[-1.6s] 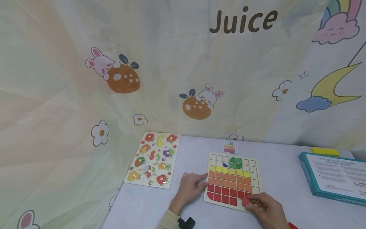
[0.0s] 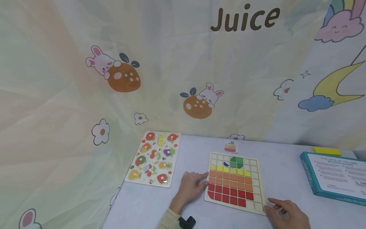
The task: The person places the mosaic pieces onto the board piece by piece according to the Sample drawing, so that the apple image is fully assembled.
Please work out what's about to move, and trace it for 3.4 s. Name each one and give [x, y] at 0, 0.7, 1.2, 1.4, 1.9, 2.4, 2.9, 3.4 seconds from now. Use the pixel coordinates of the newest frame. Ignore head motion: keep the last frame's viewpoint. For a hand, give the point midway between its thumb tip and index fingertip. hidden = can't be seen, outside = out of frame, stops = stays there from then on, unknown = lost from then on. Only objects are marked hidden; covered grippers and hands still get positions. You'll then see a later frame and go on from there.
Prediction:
red rounded mosaic piece: hidden hidden [284, 218] [276, 209] [259, 204] [250, 206] stops

